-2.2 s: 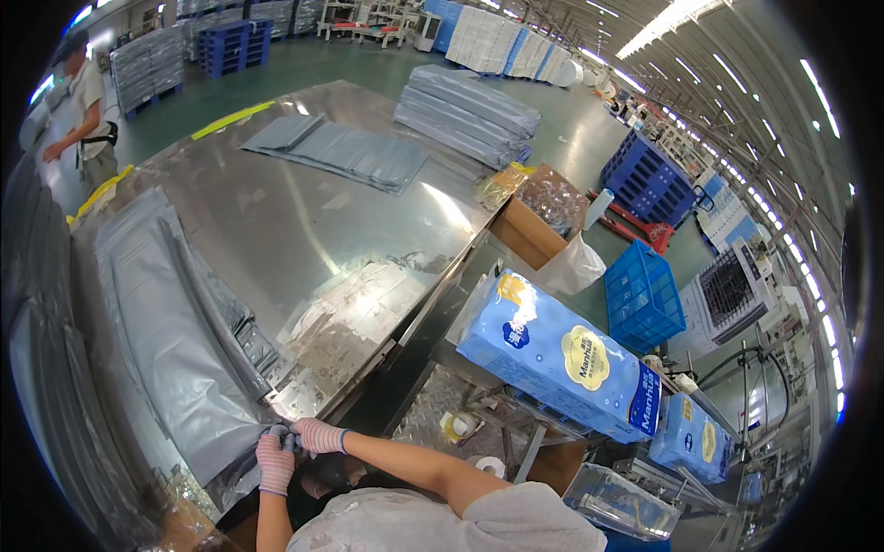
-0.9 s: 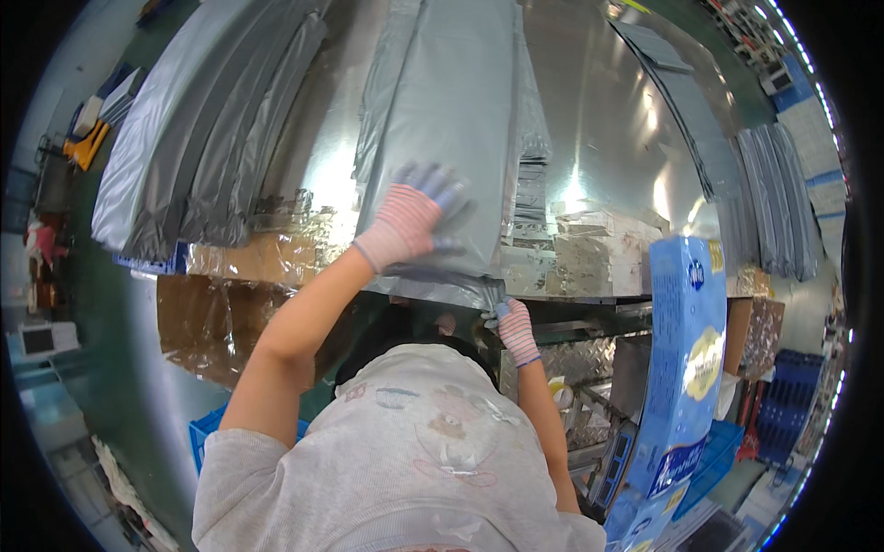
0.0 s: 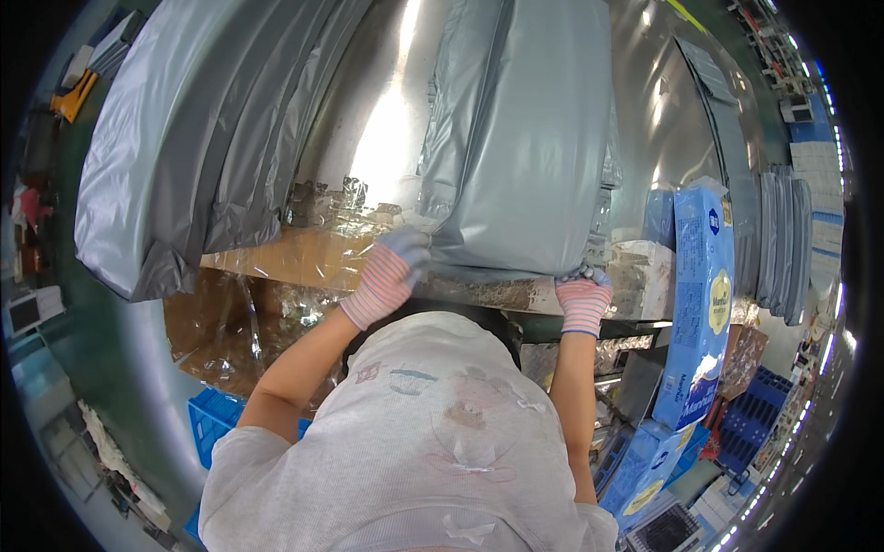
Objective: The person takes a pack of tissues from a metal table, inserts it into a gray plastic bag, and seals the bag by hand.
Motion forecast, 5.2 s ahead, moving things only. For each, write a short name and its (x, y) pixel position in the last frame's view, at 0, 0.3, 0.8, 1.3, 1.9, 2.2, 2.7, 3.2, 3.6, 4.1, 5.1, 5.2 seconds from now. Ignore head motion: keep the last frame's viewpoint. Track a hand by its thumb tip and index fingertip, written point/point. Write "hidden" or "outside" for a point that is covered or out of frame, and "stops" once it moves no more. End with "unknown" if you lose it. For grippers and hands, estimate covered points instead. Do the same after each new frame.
filled gray plastic bag: (532, 138) (533, 121) (512, 118) (538, 64) outside (191, 10) (144, 44) stops
blue Manhua tissue pack: (700, 304) (700, 304) (700, 304) (700, 304) (700, 304) (700, 304) (700, 304) (700, 304) (696, 279) (690, 268) (643, 250) (641, 251)
gray plastic mailer bag: hidden hidden hidden (598, 70) (598, 70) (598, 70) (569, 90) (587, 45) (560, 41) outside (524, 9) (524, 9)
left hand: (420, 270)/(427, 255) (449, 216)/(449, 193) (466, 185)/(455, 181) (523, 89)/(523, 76) unknown
right hand: (594, 269)/(590, 266) (594, 254)/(585, 249) (566, 197)/(551, 199) (645, 165)/(629, 144) (98, 250)/(170, 30) (238, 262)/(233, 211) (565, 232)/(573, 229) (625, 178)/(624, 175) (726, 307)/(725, 312) (711, 295)/(707, 300) (631, 297)/(629, 295) (627, 297)/(627, 295)

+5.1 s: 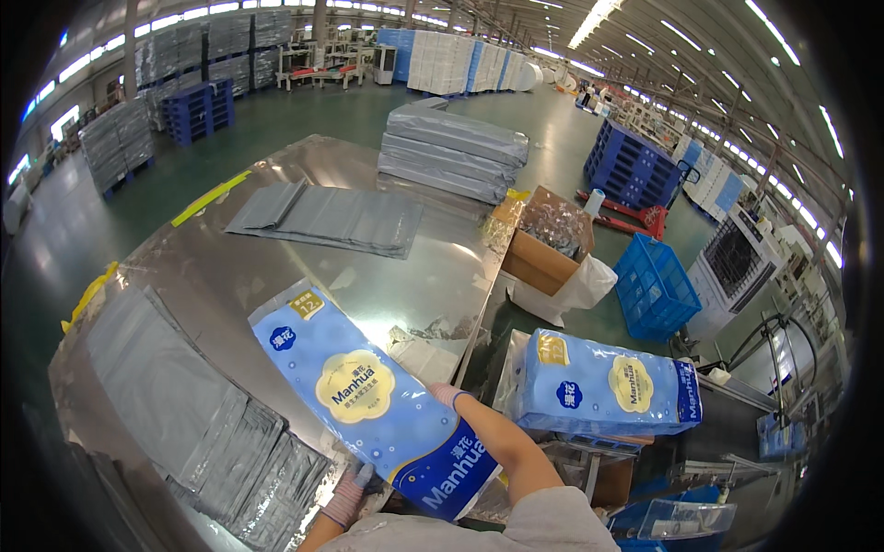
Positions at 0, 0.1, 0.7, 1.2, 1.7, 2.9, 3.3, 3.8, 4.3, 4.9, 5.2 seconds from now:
blue Manhua tissue pack: (366, 397) (365, 402) (367, 438) (345, 474) (216, 488) (258, 475) (277, 509) (277, 509) (277, 509) (277, 509) (311, 548)
gray plastic mailer bag: (159, 379) (159, 379) (159, 379) (159, 379) (159, 379) (159, 379) (159, 379) (167, 377) (160, 375) (174, 378) (240, 481)
left hand: (369, 468)/(369, 458) (369, 471)/(370, 460) (361, 539)/(361, 518) outside/(333, 549) outside outside/(271, 538) (225, 536)/(227, 527) (205, 490)/(192, 484) (165, 459)/(160, 454) (197, 474)/(202, 473) outside
right hand: (423, 406)/(426, 401) (422, 410)/(425, 404) (422, 439)/(407, 449) (405, 515)/(391, 513) (303, 526)/(285, 500) (321, 454)/(325, 456) (287, 444)/(286, 444) (235, 389)/(235, 387) (209, 378)/(209, 373) (248, 401)/(249, 402) (373, 518)/(369, 514)

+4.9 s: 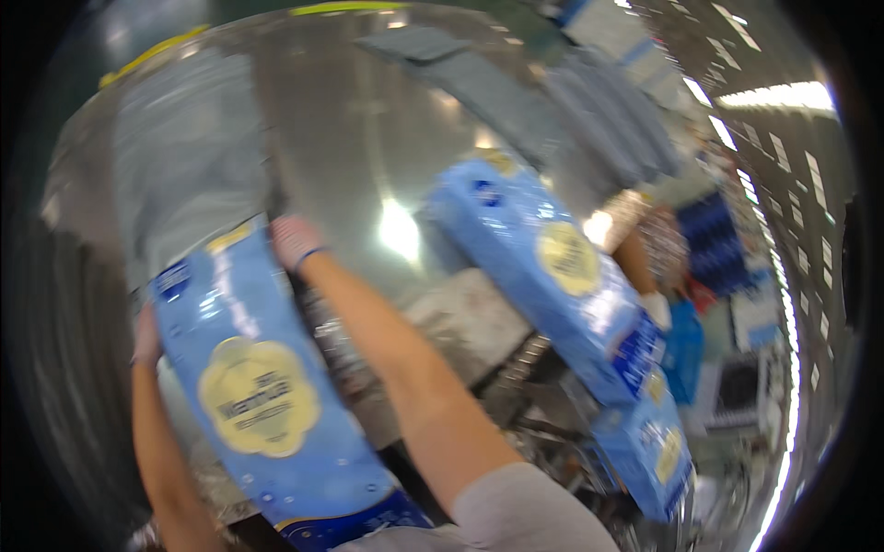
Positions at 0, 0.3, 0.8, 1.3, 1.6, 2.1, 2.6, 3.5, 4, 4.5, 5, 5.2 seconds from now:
blue Manhua tissue pack: (260, 393) (289, 468) hidden hidden hidden hidden hidden hidden hidden hidden hidden hidden
gray plastic mailer bag: (191, 172) (217, 339) (198, 327) (200, 330) (195, 303) (207, 317) (215, 322) (220, 340) (194, 309) (204, 310) (196, 307) (210, 281)
left hand: (165, 304)/(171, 303) (251, 473)/(245, 465) (275, 486)/(269, 479) (277, 519)/(275, 514) (294, 440)/(286, 428) (352, 438)/(343, 430) (357, 443)/(349, 440) (199, 489)/(167, 478) (257, 453)/(211, 412) (225, 522)/(217, 514) (220, 465)/(214, 457) (211, 428)/(207, 416)
right hand: (280, 237)/(281, 238) (366, 441)/(362, 434) (304, 458)/(297, 451) (377, 431)/(377, 422) (344, 418)/(344, 413) (361, 437)/(357, 433) (365, 434)/(358, 429) (389, 420)/(385, 423) (365, 384)/(365, 390) (369, 353)/(362, 353) (370, 354)/(362, 353) (357, 335)/(353, 337)

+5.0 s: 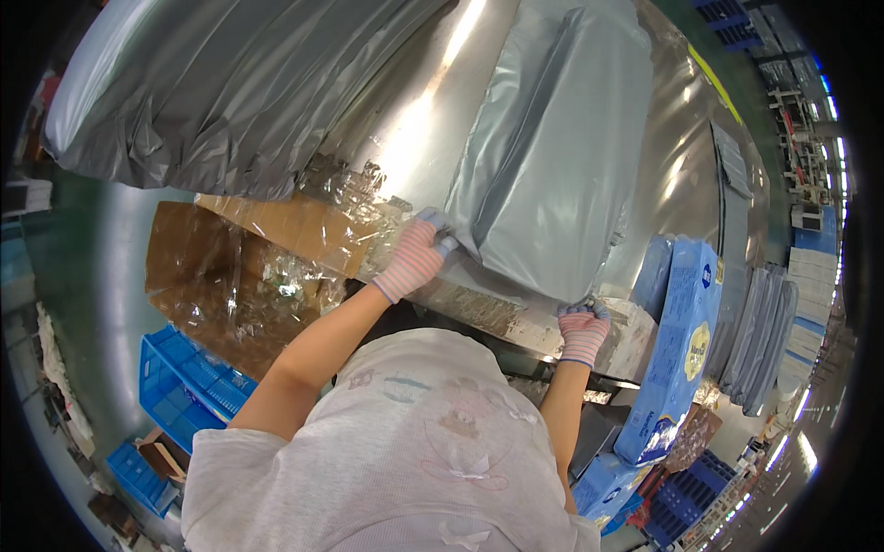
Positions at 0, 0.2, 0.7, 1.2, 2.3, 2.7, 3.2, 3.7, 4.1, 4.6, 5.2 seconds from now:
gray plastic mailer bag: (566, 159) (566, 154) (553, 158) (574, 82) outside stops
blue Manhua tissue pack: (680, 348) (680, 348) (680, 348) (680, 348) (680, 348) (680, 348) (680, 348) (680, 312) (647, 307) (644, 276) (669, 284)
gray plastic mailer bag: hidden hidden hidden hidden (573, 135) (542, 126) (572, 94) (585, 47) (584, 66) (576, 75) (576, 75)
left hand: (451, 242)/(453, 233) (477, 217)/(478, 207) (532, 186)/(519, 174) (497, 100)/(509, 94) unknown
right hand: (595, 300)/(590, 294) (593, 282)/(587, 279) (597, 237)/(581, 228) (748, 274)/(748, 186) (493, 157)/(499, 135) (546, 222)/(555, 227) (596, 156)/(594, 162) (707, 271)/(712, 273) (671, 361)/(667, 368) (644, 336)/(624, 328) (643, 331)/(629, 312)

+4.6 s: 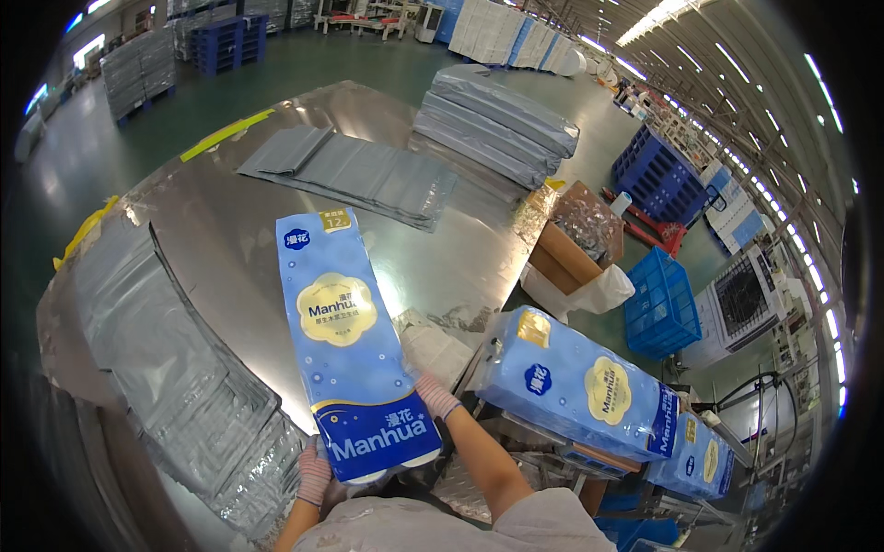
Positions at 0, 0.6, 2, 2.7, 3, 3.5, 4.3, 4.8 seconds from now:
blue Manhua tissue pack: (348, 338) (302, 391) (290, 487) (240, 478) (240, 478) (240, 478) hidden hidden
gray plastic mailer bag: (152, 338) (152, 338) (152, 338) (145, 330) (137, 327) (148, 331) (229, 449) (212, 457)
left hand: (320, 442)/(319, 435) (230, 481)/(244, 456) outside (189, 485)/(184, 477) (148, 413)/(139, 400) (159, 416)/(157, 413) outside outside
right hand: (404, 364)/(397, 377) (363, 411)/(352, 406) (334, 458)/(330, 452) (202, 349)/(202, 346) (181, 329)/(181, 328) (220, 339)/(219, 337) (410, 499)/(407, 493) (366, 519)/(371, 513)

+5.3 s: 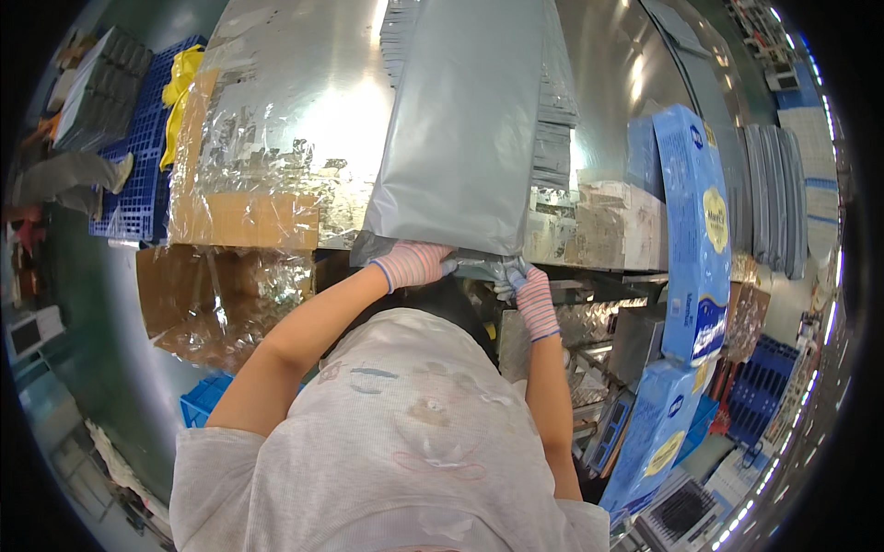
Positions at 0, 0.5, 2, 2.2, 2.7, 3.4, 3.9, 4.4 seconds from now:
gray plastic mailer bag: (463, 124) (462, 136) (480, 74) (479, 75) (486, 45) (265, 31) (250, 18) (250, 18)
left hand: (455, 263)/(452, 244) (508, 279)/(505, 270) (372, 149)/(380, 153) (387, 119)/(390, 120) (423, 95)/(414, 82) (216, 86)/(204, 79) (424, 31)/(436, 21) outside
right hand: (508, 271)/(503, 267) (506, 276)/(499, 271) (554, 204)/(549, 207) (550, 183)/(540, 182) (542, 136)/(540, 120) (289, 130)/(294, 84) (501, 183)/(502, 170) (698, 198)/(693, 193)

